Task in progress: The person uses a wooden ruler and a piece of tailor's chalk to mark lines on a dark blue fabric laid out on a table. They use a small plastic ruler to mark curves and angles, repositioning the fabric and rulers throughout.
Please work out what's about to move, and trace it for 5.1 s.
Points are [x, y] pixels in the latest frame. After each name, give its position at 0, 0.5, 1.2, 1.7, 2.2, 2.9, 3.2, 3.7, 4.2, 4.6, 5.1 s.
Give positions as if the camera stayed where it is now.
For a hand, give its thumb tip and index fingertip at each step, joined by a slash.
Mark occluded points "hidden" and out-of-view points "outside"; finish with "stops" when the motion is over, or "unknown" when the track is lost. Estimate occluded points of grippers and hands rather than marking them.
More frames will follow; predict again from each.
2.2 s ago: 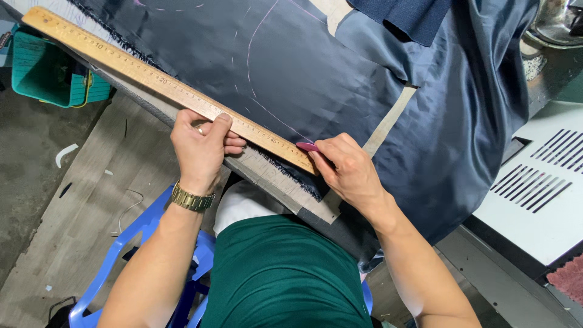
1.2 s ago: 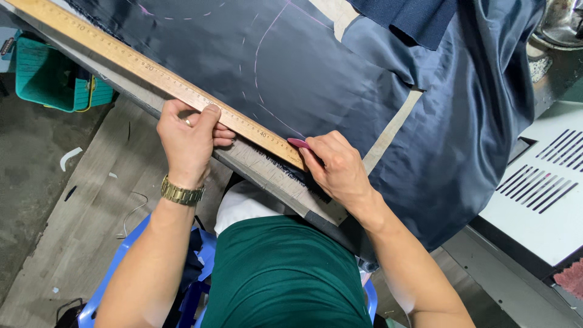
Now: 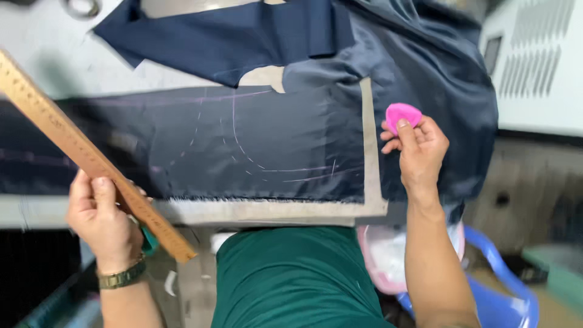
long wooden ruler: [93, 159] outside outside stops
pink tailor's chalk: [403, 118] [370, 202] [356, 248] [230, 263] [212, 203] [221, 156] [222, 135] [217, 114] [216, 106] [214, 117] [209, 131]
clear plastic ruler: hidden [44, 118] [46, 112] [47, 100] [33, 86] [14, 69] [101, 82] [119, 82] [122, 81] [121, 81] [119, 101]
left hand: [100, 178]/[102, 165] outside [77, 140]/[76, 122] [69, 120]/[72, 107] [46, 82]/[53, 55] [49, 56]/[55, 45] [140, 83]/[158, 79] [166, 86]/[179, 82] [168, 86]/[182, 82] [167, 90]/[181, 87] [162, 113]/[173, 110]
right hand: [400, 122]/[397, 124] [366, 199]/[367, 198] [351, 244]/[355, 245] [227, 261]/[231, 263] [207, 203]/[210, 207] [215, 153]/[219, 156] [215, 133]/[217, 135] [213, 117]/[218, 116] [213, 109]/[219, 106] [212, 120]/[215, 118] [205, 135]/[208, 137]

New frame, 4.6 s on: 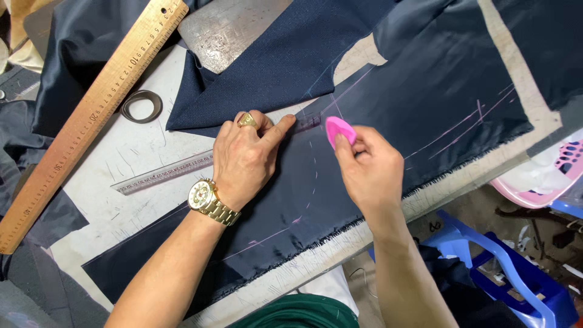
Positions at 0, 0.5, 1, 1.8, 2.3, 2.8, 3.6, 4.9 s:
pink tailor's chalk: [340, 132] [342, 150] [343, 151] [359, 185] [349, 186] [347, 180] [342, 205] [322, 226]
clear plastic ruler: [218, 155] [226, 179] [228, 180] [227, 182] [232, 174] [234, 172] [234, 174] [226, 171]
left hand: [281, 134]/[295, 122] [289, 161]/[299, 151] [292, 162]/[302, 151] [274, 171]/[297, 160] [285, 174]/[300, 168] [283, 171]/[298, 165] [284, 185]/[300, 185] [278, 196]/[294, 201]
right hand: [340, 137]/[341, 132] [342, 157]/[343, 157] [342, 157]/[343, 157] [357, 192]/[358, 194] [347, 192]/[350, 189] [345, 185]/[347, 183] [339, 210]/[339, 212] [321, 235]/[316, 243]

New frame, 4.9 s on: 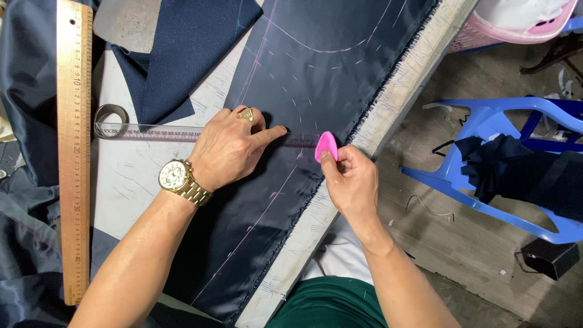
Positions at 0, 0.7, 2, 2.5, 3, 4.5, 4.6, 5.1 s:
pink tailor's chalk: [326, 148] [321, 175] [301, 201] [352, 171] [292, 190] [264, 237] [264, 238] [265, 232]
clear plastic ruler: [208, 136] [206, 133] [198, 145] [236, 196] [240, 287] [321, 281] [322, 281] [319, 287]
left hand: [267, 137]/[284, 133] [263, 152]/[283, 152] [250, 173]/[268, 174] [267, 193]/[302, 187] [243, 274]/[226, 269] [289, 257]/[273, 257] [288, 257]/[273, 257] [281, 267]/[267, 266]
right hand: [329, 155]/[329, 165] [319, 182]/[319, 193] [300, 208]/[299, 222] [348, 175]/[353, 189] [296, 197]/[283, 180] [269, 236]/[268, 237] [269, 236]/[268, 237] [268, 231]/[266, 230]

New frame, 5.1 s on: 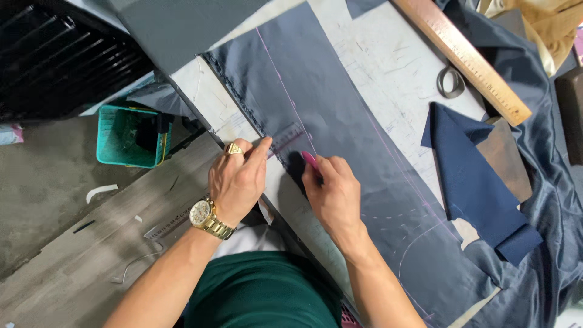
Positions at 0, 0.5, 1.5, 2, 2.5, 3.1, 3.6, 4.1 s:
pink tailor's chalk: [311, 160] [318, 142] [293, 124] [298, 99] [273, 73] [275, 78] [276, 54] [256, 38]
clear plastic ruler: [226, 185] [212, 152] [202, 148] [184, 108] [182, 107] [176, 99] [163, 70] [162, 68]
left hand: [261, 155]/[268, 142] [249, 125]/[259, 111] [238, 113]/[247, 97] [225, 77]/[235, 61] [225, 74]/[231, 59] [215, 62]/[225, 46] [202, 32]/[214, 18] [203, 32]/[212, 18]
right hand: [309, 164]/[312, 163] [318, 148]/[318, 145] [291, 126]/[296, 131] [298, 107]/[300, 105] [273, 80]/[275, 80] [272, 81]/[278, 87] [274, 60]/[278, 61] [256, 47]/[260, 46]

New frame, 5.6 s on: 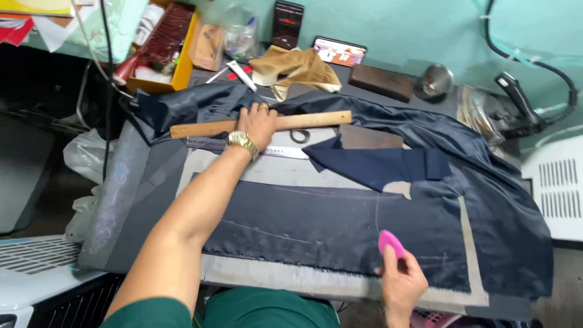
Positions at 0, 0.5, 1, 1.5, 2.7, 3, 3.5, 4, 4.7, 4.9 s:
long wooden ruler: [261, 124] [239, 98] [234, 252] [253, 245] [247, 242] stops
pink tailor's chalk: [391, 244] [394, 226] [305, 195] [282, 185] [265, 182] [235, 187] [186, 199] [169, 212] [164, 214] [188, 221]
left hand: [268, 124]/[274, 120] [243, 128]/[237, 117] [213, 258]/[202, 257] [243, 247]/[234, 248] [240, 247]/[233, 247] stops
right hand: [387, 245]/[386, 248] [392, 225]/[393, 232] [305, 196]/[309, 200] [283, 186]/[289, 190] [266, 182]/[265, 176] [237, 188]/[234, 181] [186, 202]/[182, 193] [167, 214]/[164, 208] [162, 216]/[162, 214] [189, 223]/[186, 220]

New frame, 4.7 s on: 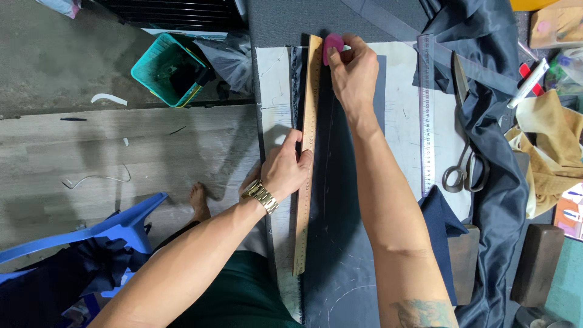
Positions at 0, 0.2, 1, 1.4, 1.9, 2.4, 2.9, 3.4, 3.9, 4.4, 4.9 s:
long wooden ruler: [307, 155] [308, 155] [309, 184] [308, 184] [307, 181] [307, 182] [306, 185] [305, 210] stops
pink tailor's chalk: [332, 49] [330, 84] [360, 180] [359, 180] [341, 149] [326, 118] [326, 210] [354, 222] [332, 171] [324, 155] [323, 211]
left hand: [307, 150]/[301, 144] [308, 152]/[303, 143] [308, 182]/[306, 171] [307, 181]/[305, 171] [306, 180]/[304, 170] [307, 181]/[304, 170] [309, 185]/[304, 173] [305, 213]/[302, 201] stops
right hand: [332, 48]/[331, 46] [329, 86]/[330, 80] [359, 185]/[369, 177] [358, 182]/[367, 175] [341, 152]/[348, 145] [326, 122]/[334, 113] [326, 214]/[330, 206] [354, 225]/[360, 218] [331, 174]/[336, 165] [324, 158]/[331, 149] [325, 213]/[328, 206]

